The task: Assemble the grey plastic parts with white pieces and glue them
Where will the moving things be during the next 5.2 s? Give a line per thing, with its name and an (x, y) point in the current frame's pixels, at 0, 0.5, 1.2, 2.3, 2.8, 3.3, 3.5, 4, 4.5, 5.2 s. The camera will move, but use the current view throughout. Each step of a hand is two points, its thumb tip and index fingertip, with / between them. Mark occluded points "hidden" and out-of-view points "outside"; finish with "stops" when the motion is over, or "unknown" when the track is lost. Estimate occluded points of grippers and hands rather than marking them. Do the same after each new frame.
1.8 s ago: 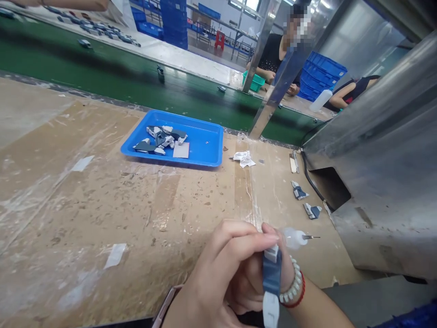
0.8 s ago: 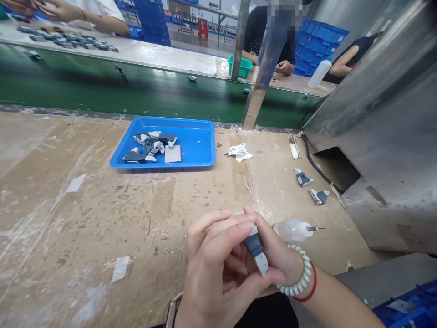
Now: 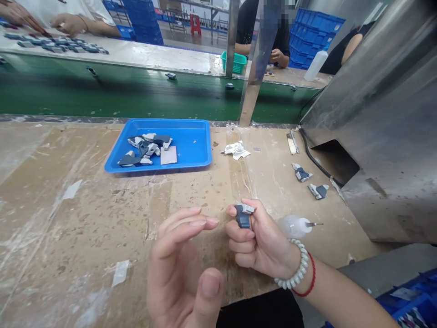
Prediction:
grey and white plastic part: (244, 216) (245, 213) (245, 212) (229, 225) (231, 229) (233, 229) (233, 231) (233, 241) (235, 248) (236, 249)
left hand: (209, 267)/(202, 227) (214, 267)/(207, 227) (216, 253)/(220, 229) (233, 221)/(230, 216) (235, 221)/(234, 215) (237, 222)/(236, 214) (236, 224)/(236, 216) (236, 231)/(239, 223) (238, 236)/(240, 228) (239, 235)/(241, 228)
right hand: (235, 202)/(237, 218) (239, 201)/(238, 214) (238, 200)/(239, 214) (230, 202)/(216, 229) (232, 208)/(220, 216) (240, 203)/(222, 215) (241, 202)/(217, 217) (240, 211)/(215, 217) (240, 219)/(218, 231) (241, 219)/(218, 231)

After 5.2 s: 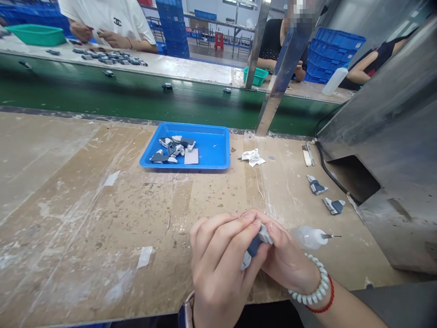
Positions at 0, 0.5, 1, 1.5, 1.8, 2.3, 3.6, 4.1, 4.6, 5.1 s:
grey and white plastic part: (255, 245) (252, 242) (249, 244) (254, 241) (257, 242) (259, 243) (259, 247) (254, 250) (255, 257) (256, 264)
left hand: (258, 234)/(260, 228) (254, 232)/(256, 226) (255, 234)/(257, 227) (261, 234)/(261, 226) (264, 234)/(262, 227) (265, 234)/(264, 229) (266, 240)/(264, 231) (268, 251)/(261, 237) (272, 260)/(264, 239) (280, 270)/(267, 245)
right hand: (262, 219)/(241, 227) (256, 217)/(233, 224) (252, 216)/(230, 218) (262, 212)/(237, 221) (265, 213)/(238, 221) (268, 212)/(239, 220) (269, 216)/(235, 223) (275, 214)/(235, 227) (280, 229)/(240, 231) (283, 248)/(260, 244)

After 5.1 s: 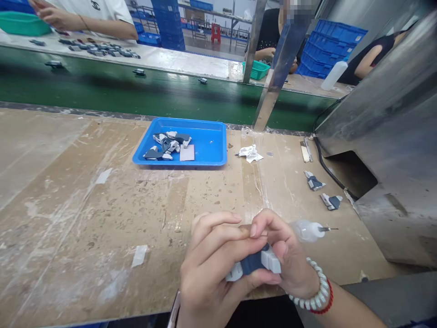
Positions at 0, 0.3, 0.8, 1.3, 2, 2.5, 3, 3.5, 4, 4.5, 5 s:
grey and white plastic part: (252, 263) (252, 270) (244, 272) (242, 278) (240, 276) (241, 273) (262, 257) (272, 256) (249, 241) (232, 263) (231, 266)
left hand: (277, 269)/(264, 244) (276, 276)/(267, 251) (268, 273)/(263, 254) (273, 285)/(256, 262) (256, 277)/(253, 269) (269, 275)/(258, 256) outside/(258, 224) (302, 306)/(263, 237) (262, 255)/(243, 226) (246, 284)/(231, 242) (254, 294)/(230, 247)
right hand: (280, 247)/(256, 243) (278, 253)/(253, 246) (260, 267)/(236, 239) (268, 280)/(236, 250) (261, 285)/(246, 266) (263, 255)/(236, 260) (266, 207)/(252, 265) (263, 198)/(251, 256) (239, 234)/(227, 219) (232, 245)/(218, 238) (230, 262)/(216, 240)

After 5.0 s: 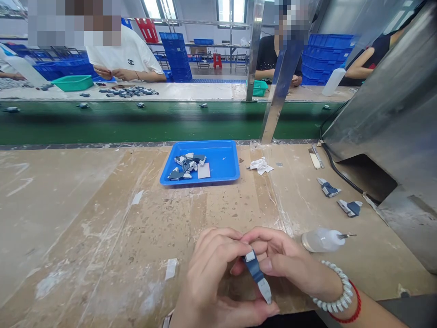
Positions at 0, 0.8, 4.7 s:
grey and white plastic part: (350, 208) (350, 208) outside
right hand: (255, 269)/(239, 249) (255, 254)/(232, 253) outside

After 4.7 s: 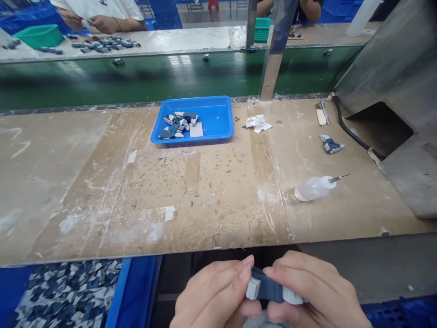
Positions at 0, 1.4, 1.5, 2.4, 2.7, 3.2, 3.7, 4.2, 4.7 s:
grey and white plastic part: (271, 289) (227, 223) (228, 223) (225, 223) (224, 222) (225, 225) (226, 224) (238, 232) (242, 230)
translucent glue bottle with needle tip: (313, 189) (308, 185) (309, 189) (300, 208) (276, 224) (273, 229) (272, 223) (317, 232) (311, 230)
right hand: (271, 317)/(265, 283) (292, 192)/(298, 177) (290, 198)/(301, 185) (311, 206)/(300, 208) (285, 233)/(282, 221) (282, 237)/(276, 223) (276, 235)/(274, 220) (319, 233)/(305, 221) (294, 230)/(293, 217)

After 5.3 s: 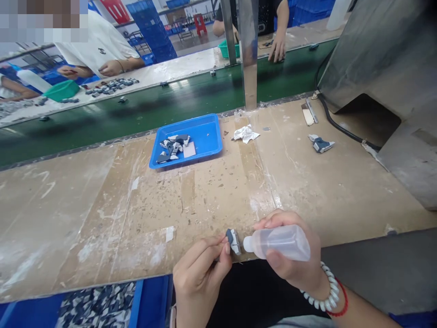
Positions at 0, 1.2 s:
translucent glue bottle with needle tip: (279, 244) (298, 230)
left hand: (225, 245)/(231, 253) (225, 254)/(231, 249)
right hand: (259, 259)/(266, 235) (283, 239)/(287, 217)

